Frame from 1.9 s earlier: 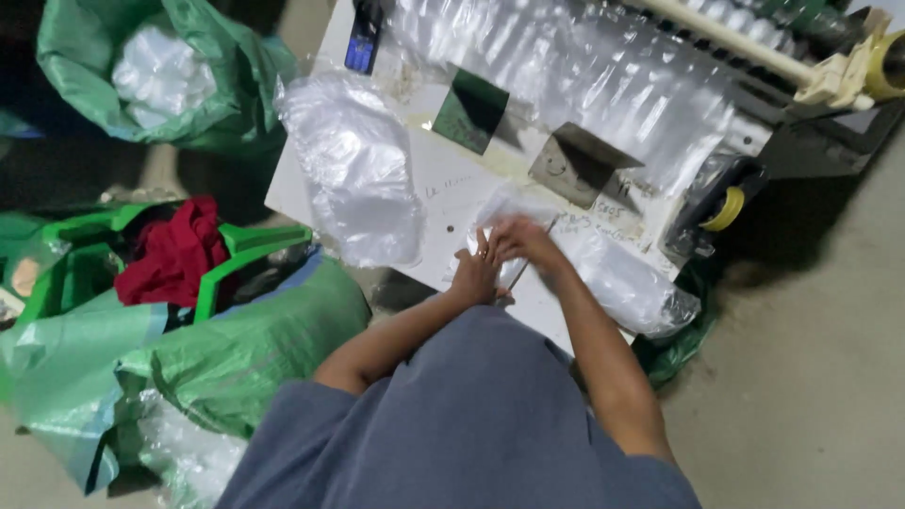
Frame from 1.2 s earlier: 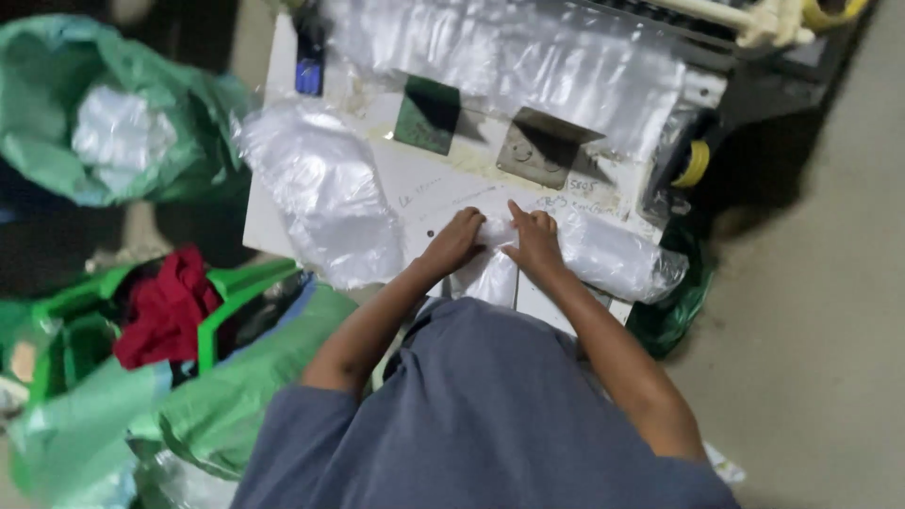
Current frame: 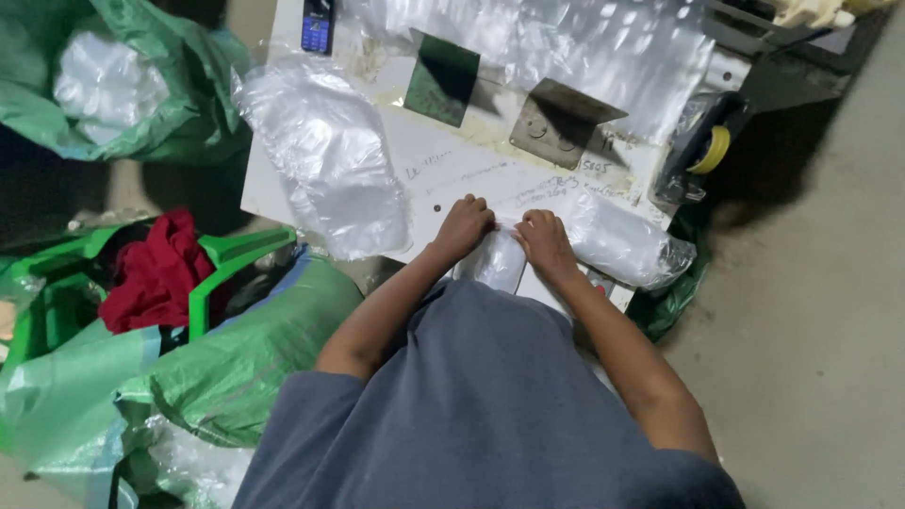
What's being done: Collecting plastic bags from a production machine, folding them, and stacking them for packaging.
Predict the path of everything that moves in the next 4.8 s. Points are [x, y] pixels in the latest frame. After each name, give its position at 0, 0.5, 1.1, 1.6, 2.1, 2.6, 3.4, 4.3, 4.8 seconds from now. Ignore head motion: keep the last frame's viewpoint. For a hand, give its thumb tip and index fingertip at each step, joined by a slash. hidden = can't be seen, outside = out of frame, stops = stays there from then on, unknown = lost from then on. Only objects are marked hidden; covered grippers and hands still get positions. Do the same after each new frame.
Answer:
small folded pack of clear plastic bags: [495, 259] [505, 240] [545, 205] [534, 230] [734, 315] hidden hidden hidden hidden
oblong bundle of folded plastic bags: [626, 242] [626, 242] [626, 242] [626, 242] [626, 242] [581, 238] [628, 231] stops
stack of clear plastic bags: [611, 59] [611, 59] [611, 59] [611, 59] [611, 59] [611, 59] [611, 59] [685, 75] [715, 126]
stack of clear plastic bags: [431, 23] [431, 23] [431, 23] [431, 23] [431, 23] [431, 23] [431, 23] outside [501, 171]
left hand: [497, 224]/[488, 224] [501, 215]/[488, 209] [526, 225]/[533, 217] [562, 257]/[572, 254] [612, 235]/[597, 226] [545, 228]/[549, 199] [447, 132]/[451, 132] outside [488, 140]/[491, 126]
right hand: [512, 233]/[518, 229] [648, 194]/[638, 191] [684, 213]/[684, 225] [587, 254]/[579, 260] [727, 331]/[747, 340] [583, 231]/[586, 230] [653, 242]/[683, 227] [706, 122]/[737, 138] [733, 145]/[772, 119]

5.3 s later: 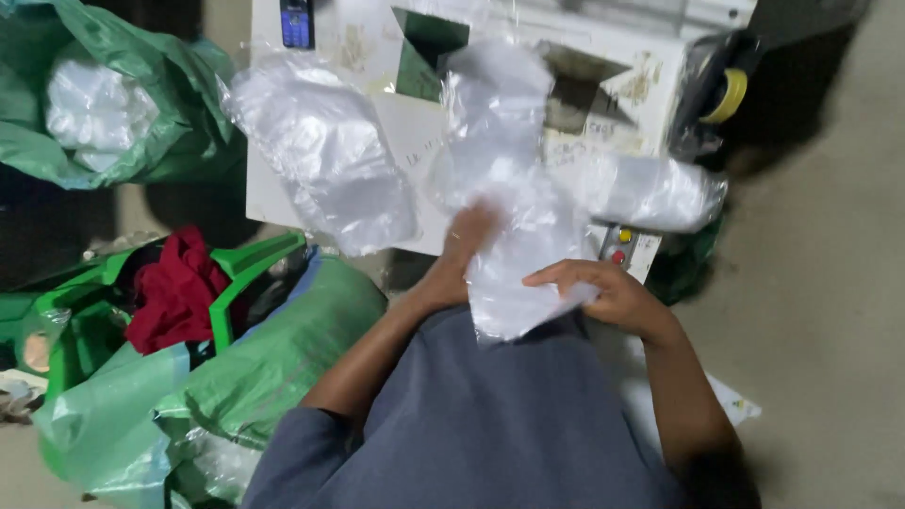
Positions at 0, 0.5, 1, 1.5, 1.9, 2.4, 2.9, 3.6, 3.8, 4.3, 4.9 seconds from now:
stack of clear plastic bags: [526, 262] [519, 282] [496, 194] [534, 208] [569, 183] [553, 191] [525, 202] [542, 213] [551, 210] [548, 212] [555, 273]
single clear plastic bag: hidden hidden hidden hidden [348, 184] [341, 175] [351, 156] [466, 192] [479, 192] [486, 190] [534, 252]
left hand: [496, 280]/[491, 224] [499, 297]/[487, 253] [501, 216]/[490, 205] [520, 212]/[505, 187] [386, 213]/[378, 214] [389, 191]/[386, 186] [384, 174]/[391, 177] [500, 197]/[493, 204] [506, 170]/[512, 204] [519, 186]/[515, 197] [550, 233]/[548, 233]
right hand: [564, 310]/[560, 301] [567, 251]/[521, 250] [525, 216]/[538, 212] [525, 221]/[534, 195] [561, 198]/[575, 176] [542, 204]/[562, 187] [520, 211]/[535, 200] [528, 223]/[554, 211] [533, 212]/[550, 199] [539, 222]/[560, 211] [549, 251]/[552, 237]

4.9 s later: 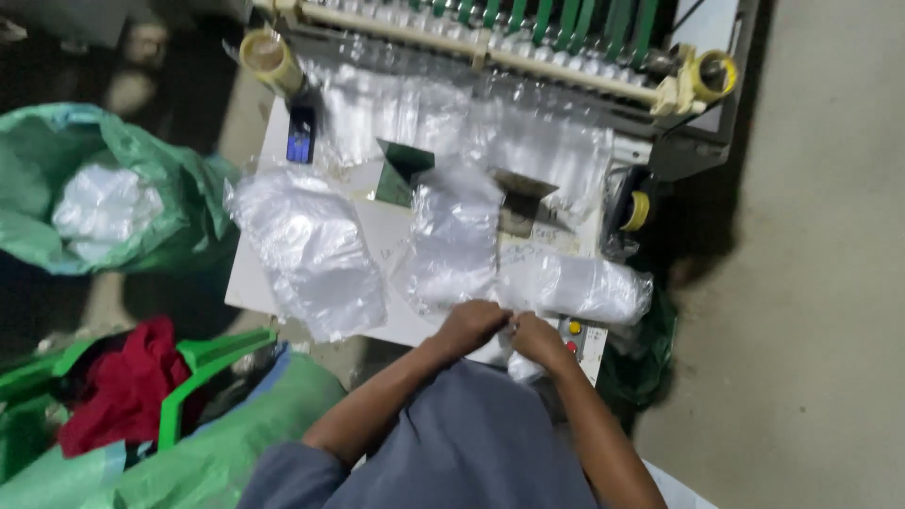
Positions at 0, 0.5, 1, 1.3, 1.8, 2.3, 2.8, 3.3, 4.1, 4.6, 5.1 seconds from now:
stack of clear plastic bags: [518, 356] [508, 316] [509, 291] [492, 332] [492, 332] hidden hidden hidden [503, 318] [478, 309] [476, 312]
stack of clear plastic bags: [455, 240] [455, 240] [455, 240] [455, 240] [468, 258] [494, 326] [499, 356] [494, 333] [546, 264] [480, 292] [473, 299]
single clear plastic bag: [498, 336] [505, 310] [509, 291] [492, 332] [492, 332] hidden hidden hidden [503, 318] hidden hidden
left hand: [510, 317]/[508, 317] [514, 297]/[511, 297] [581, 343]/[572, 340] [425, 253]/[410, 239] [460, 273]/[447, 276] [469, 346]/[456, 364] [478, 347]/[477, 359] [469, 324]/[445, 304] [473, 325]/[478, 322] [468, 307]/[460, 279] [473, 319]/[469, 288]
right hand: [512, 338]/[516, 327] [527, 319]/[518, 298] [536, 332]/[527, 328] [537, 292]/[541, 283] [543, 238]/[503, 246] [547, 310]/[524, 311] [515, 335]/[513, 314] [537, 334]/[535, 332] [549, 288]/[567, 281] [480, 290]/[500, 274] [485, 297]/[523, 290]

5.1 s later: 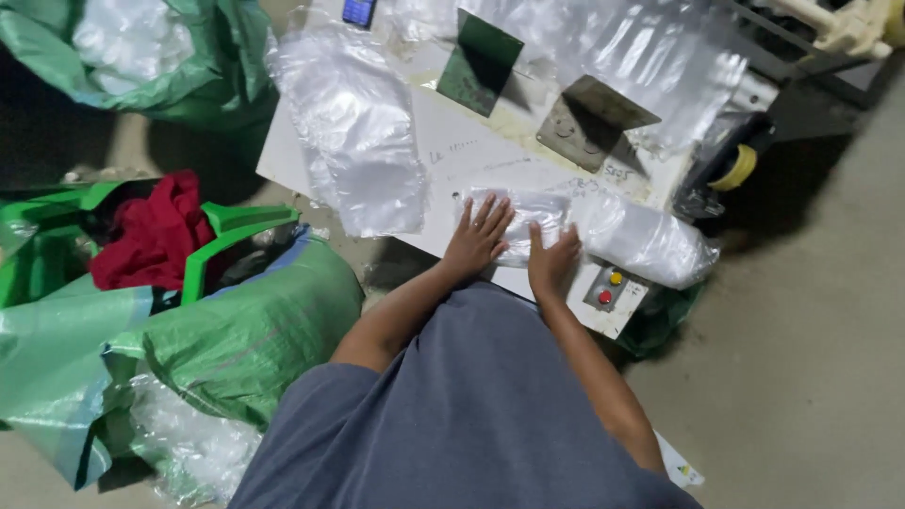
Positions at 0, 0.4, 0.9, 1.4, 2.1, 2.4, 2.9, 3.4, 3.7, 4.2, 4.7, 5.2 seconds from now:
stack of clear plastic bags: [518, 238] [509, 260] hidden hidden hidden hidden hidden hidden hidden hidden hidden hidden
stack of clear plastic bags: [518, 223] [516, 240] [552, 241] [560, 242] [534, 228] [495, 231] [568, 217] [566, 266] [569, 265] [506, 221] [517, 208] [543, 223]
single clear plastic bag: hidden hidden [367, 148] [374, 148] [385, 158] [412, 188] [500, 222] [523, 191] [534, 210] [502, 213] [517, 208] [543, 223]
left hand: [512, 244]/[516, 210] [495, 243]/[448, 193] [399, 202]/[395, 201] [409, 187]/[408, 179] [422, 168]/[421, 181] [473, 194]/[469, 186] [526, 211]/[521, 219] [556, 228]/[555, 225] [587, 243]/[582, 237] [567, 239]/[560, 236] [586, 234]/[576, 235] [514, 228]/[511, 198]
right hand: [530, 225]/[571, 225] [514, 247]/[534, 230] [523, 264]/[531, 251] [537, 255]/[543, 244] [552, 231]/[555, 222] [546, 216]/[550, 208] [601, 226]/[603, 217] [570, 263]/[573, 253] [553, 269]/[556, 264] [533, 251]/[537, 242] [562, 218]/[547, 218] [576, 193]/[575, 201]

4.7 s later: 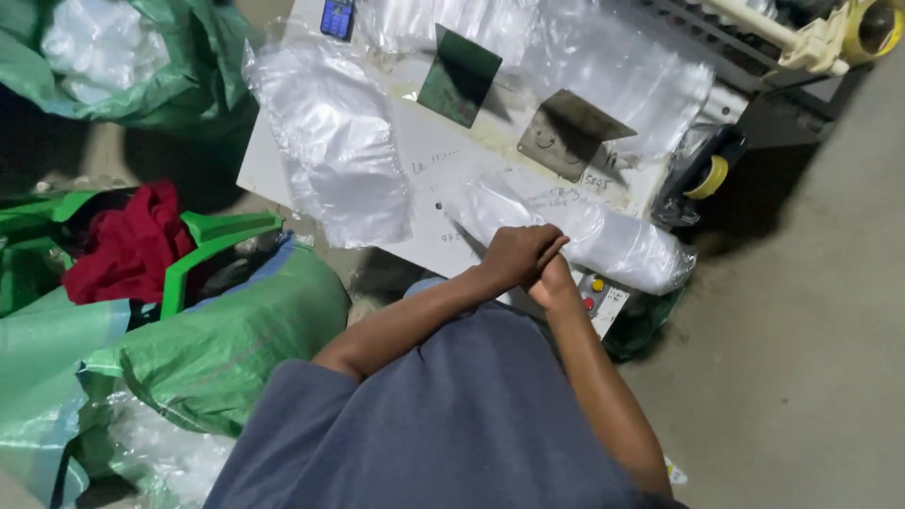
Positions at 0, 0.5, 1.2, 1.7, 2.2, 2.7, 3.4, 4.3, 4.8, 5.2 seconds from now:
stack of clear plastic bags: [498, 215] [525, 227] [495, 214] [485, 244] [494, 265] [493, 262] [546, 223] [565, 249] [561, 251] [587, 272]
single clear plastic bag: [498, 215] [525, 227] [495, 214] [485, 244] [494, 265] [493, 262] [546, 223] [565, 249] [561, 251] [587, 272]
left hand: [566, 240]/[557, 240] [497, 234]/[492, 204] [486, 227]/[476, 195] [488, 214]/[494, 194] [500, 249]/[500, 238] [489, 238]/[483, 232] [537, 236]/[525, 225] [550, 267]/[549, 261] [553, 269]/[553, 262] [584, 274]/[584, 264]
right hand: [543, 223]/[528, 223] [557, 196]/[556, 204] [512, 195]/[523, 189] [505, 212]/[499, 193] [511, 254]/[516, 225] [507, 241]/[514, 248] [696, 192]/[688, 204] [677, 226]/[673, 238] [696, 230]/[691, 241] [594, 274]/[585, 282]

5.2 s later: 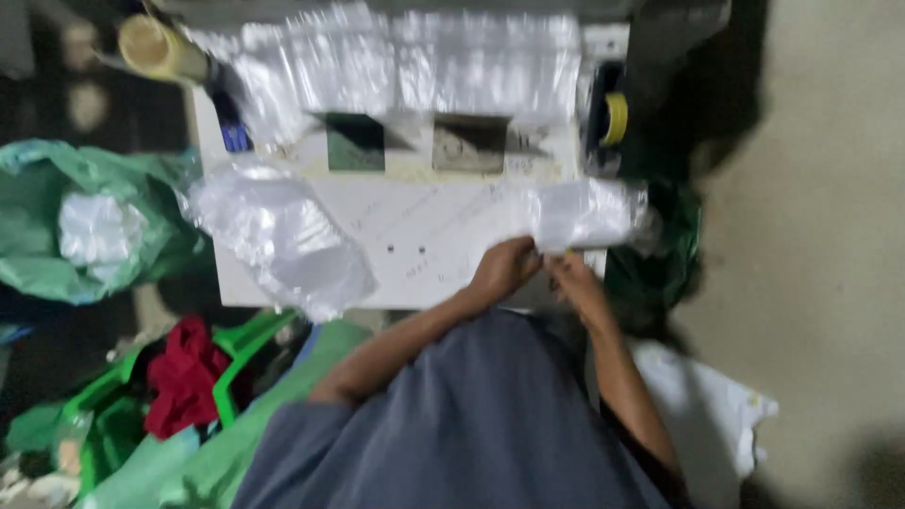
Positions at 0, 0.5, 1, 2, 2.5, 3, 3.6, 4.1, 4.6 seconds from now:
stack of clear plastic bags: [542, 257] [736, 261] hidden hidden hidden hidden hidden hidden hidden
single clear plastic bag: [542, 257] [736, 261] hidden hidden hidden hidden hidden hidden hidden
stack of clear plastic bags: [488, 65] [488, 65] [482, 73] [523, 153] [462, 296] [453, 308] [396, 292] [440, 258] [432, 272]
stack of clear plastic bags: [322, 68] [322, 68] [320, 86] [431, 202] [414, 203] stops
left hand: [537, 261]/[535, 251] [468, 192]/[476, 196] [280, 117]/[307, 137] [401, 185]/[381, 185] [447, 294]/[454, 299] [443, 297]/[426, 283] [428, 259]/[426, 255] [357, 279]/[346, 280] [334, 274]/[333, 274]
right hand: [547, 257]/[548, 265] [732, 287]/[752, 273] [540, 80]/[545, 92] [573, 186]/[595, 146] [495, 288]/[495, 250] [504, 301]/[509, 288] [437, 283]/[442, 257] [470, 249]/[481, 234] [463, 262]/[485, 244]

